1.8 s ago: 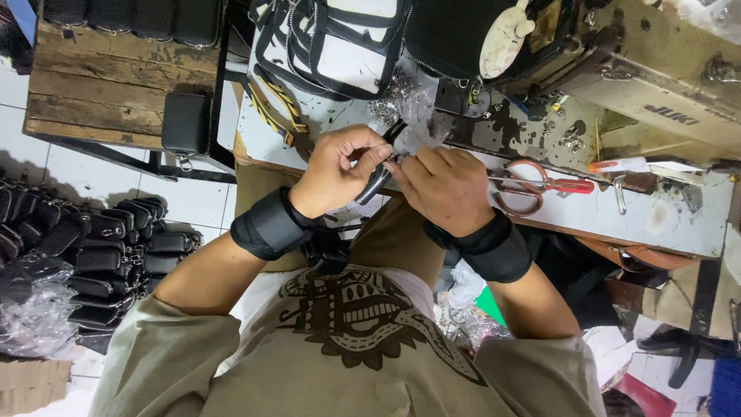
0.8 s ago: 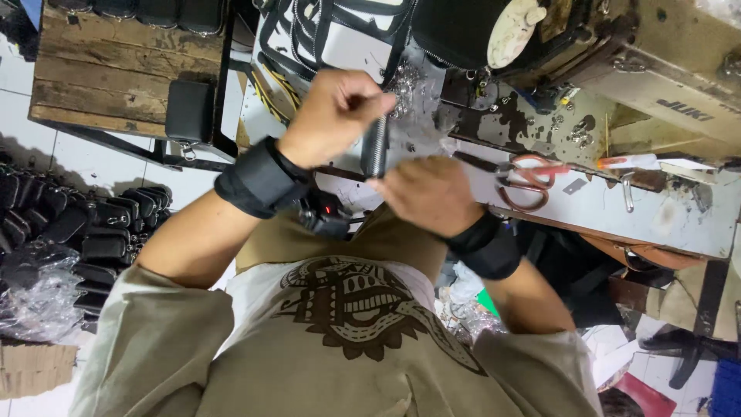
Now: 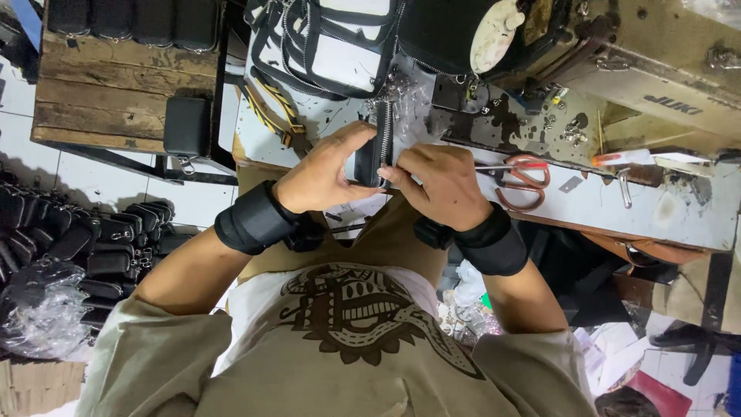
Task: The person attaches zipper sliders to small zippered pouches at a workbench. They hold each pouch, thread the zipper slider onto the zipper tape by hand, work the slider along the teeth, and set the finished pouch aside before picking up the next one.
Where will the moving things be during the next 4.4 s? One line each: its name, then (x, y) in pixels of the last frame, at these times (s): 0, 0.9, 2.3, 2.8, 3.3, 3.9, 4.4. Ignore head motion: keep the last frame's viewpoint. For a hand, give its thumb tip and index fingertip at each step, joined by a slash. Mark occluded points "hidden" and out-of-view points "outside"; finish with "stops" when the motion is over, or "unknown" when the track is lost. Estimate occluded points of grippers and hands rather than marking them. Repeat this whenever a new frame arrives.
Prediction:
black zippered pouch with metal clasp: (374, 151) (373, 153) (370, 174) (368, 173) (366, 173) (364, 164) (384, 170)
long red-handled screwdriver: (480, 168) (507, 137) stops
right hand: (382, 166)/(411, 180) (407, 144)/(413, 124) (387, 162)/(389, 142) (389, 162)/(379, 146) (385, 166)/(375, 148) (401, 168)/(387, 144) (415, 168)/(397, 151)

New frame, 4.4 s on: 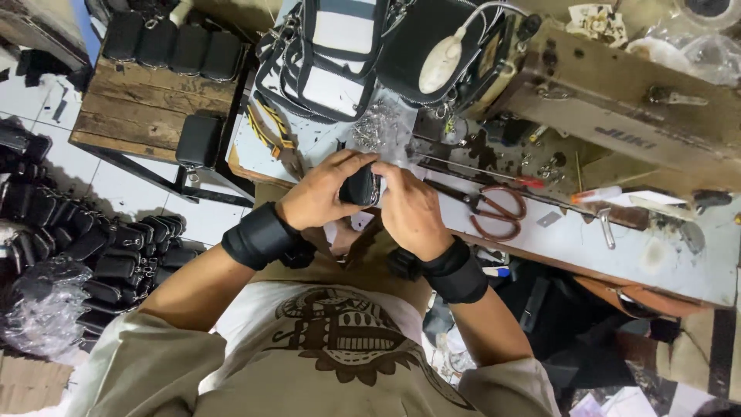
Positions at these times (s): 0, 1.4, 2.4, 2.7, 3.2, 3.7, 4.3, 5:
black zippered pouch with metal clasp: (361, 185) (343, 190) stops
left hand: (362, 209)/(375, 153) (357, 222)/(366, 166) (357, 215)/(359, 170) (356, 213)/(361, 166) stops
right hand: (390, 186)/(373, 168) (364, 177)/(379, 140) (347, 181)/(355, 162) (349, 179)/(352, 171) (355, 173)/(355, 159) (350, 180)/(349, 174) (350, 179)/(345, 177) (354, 173)/(354, 168)

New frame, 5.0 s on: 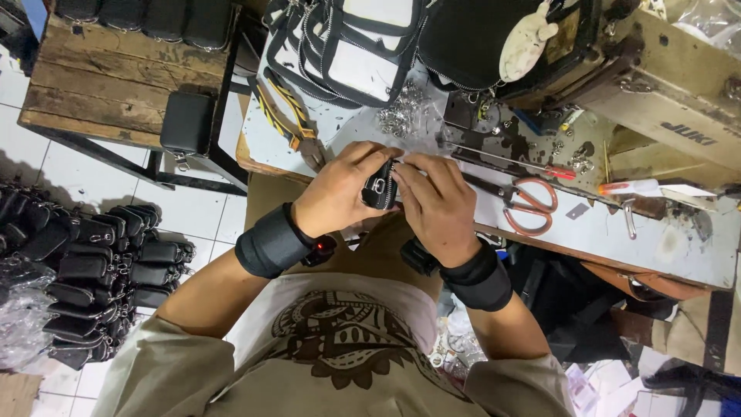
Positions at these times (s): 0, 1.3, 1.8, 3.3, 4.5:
black zippered pouch with metal clasp: (380, 186) (377, 187) (355, 258) (377, 181) (354, 177)
long red-handled screwdriver: (513, 160) (513, 160) hidden (508, 158) (497, 217)
left hand: (394, 208)/(394, 157) (387, 207)/(391, 150) (385, 183)/(381, 155) (386, 213)/(396, 152) (348, 202)/(374, 141)
right hand: (396, 171)/(397, 166) (402, 178)/(390, 158) (376, 206)/(387, 178) (491, 166)/(488, 150) (497, 209)/(460, 190)

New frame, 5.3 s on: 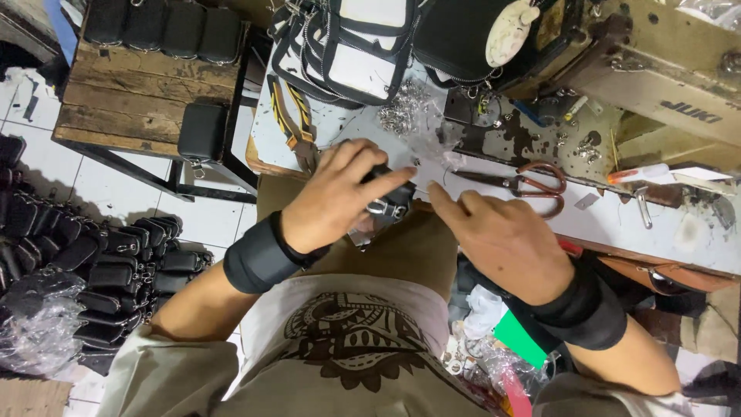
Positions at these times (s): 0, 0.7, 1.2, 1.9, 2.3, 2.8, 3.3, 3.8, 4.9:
black zippered pouch with metal clasp: (389, 197) (379, 195) (377, 196) (355, 190) (161, 113) (148, 104) (158, 108) (190, 112) (190, 112)
long red-handled screwdriver: (492, 220) (494, 216) (495, 218) (477, 201) (548, 171) (540, 158) stops
left hand: (370, 200)/(410, 170) (374, 218)/(400, 165) (374, 221)/(396, 167) (370, 223)/(369, 161) (191, 109)/(119, 99) (144, 131)/(126, 96) (153, 137)/(146, 91) (111, 112)/(95, 108) (171, 158)/(155, 157)
right hand: (472, 208)/(432, 187) (491, 218)/(448, 189) (470, 214)/(444, 187) (470, 202)/(433, 186) (529, 169)/(524, 161) (534, 164)/(532, 156) (534, 164)/(531, 158) (535, 164)/(533, 157) (545, 161)/(540, 157)

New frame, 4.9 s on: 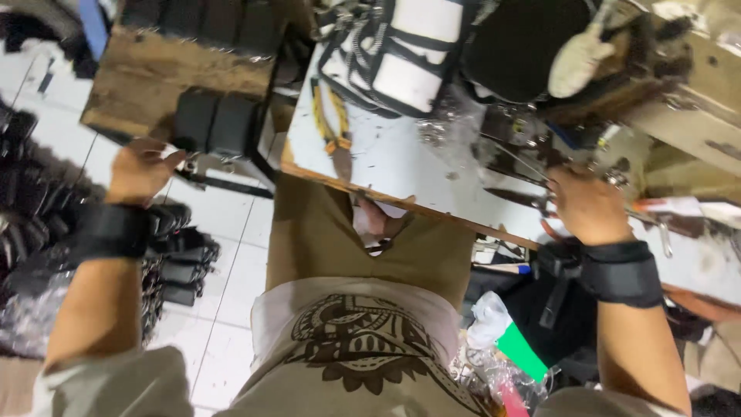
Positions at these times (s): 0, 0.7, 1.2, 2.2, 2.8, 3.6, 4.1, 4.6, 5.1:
long red-handled screwdriver: (556, 185) (558, 177) (554, 159) stops
black zippered pouch with white lining: (426, 12) outside outside (507, 2) (442, 203) (234, 224) (148, 250) (147, 237) (164, 230)
left hand: (184, 153)/(168, 151) (439, 64)/outside outside (505, 13)/outside (434, 179)/(440, 171) (209, 211)/(213, 205) (155, 239)/(157, 239) (159, 228)/(158, 234) (173, 221)/(173, 227)
right hand: (557, 187)/(553, 183) (554, 202)/(550, 186) (545, 217)/(542, 194) (575, 198)/(583, 173) (473, 202)/(475, 193) (291, 204)/(285, 194) (318, 227)/(321, 216) (328, 219)/(340, 212) (332, 216)/(350, 208)

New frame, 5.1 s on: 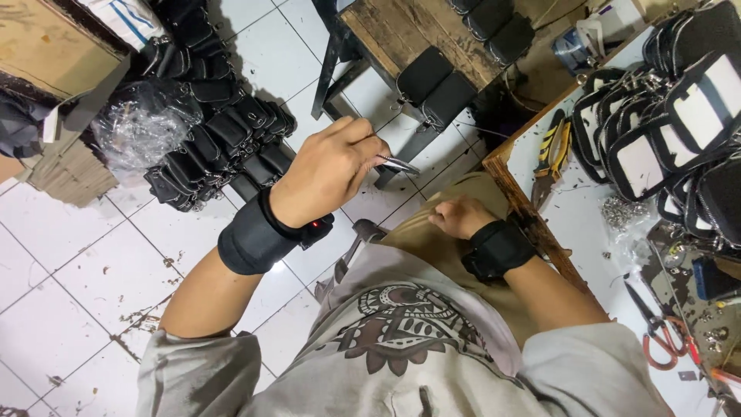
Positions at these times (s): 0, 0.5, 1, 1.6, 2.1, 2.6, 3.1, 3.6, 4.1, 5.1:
black zippered pouch with white lining: (388, 163) (481, 232) outside outside outside outside (706, 414) (684, 381) (716, 397) outside
left hand: (386, 157)/(376, 160) (502, 231)/(490, 231) outside outside outside outside outside outside/(713, 389) outside outside
right hand: (428, 218)/(445, 220) (476, 262)/(489, 228) outside outside outside outside outside outside outside (680, 389)/(688, 377)

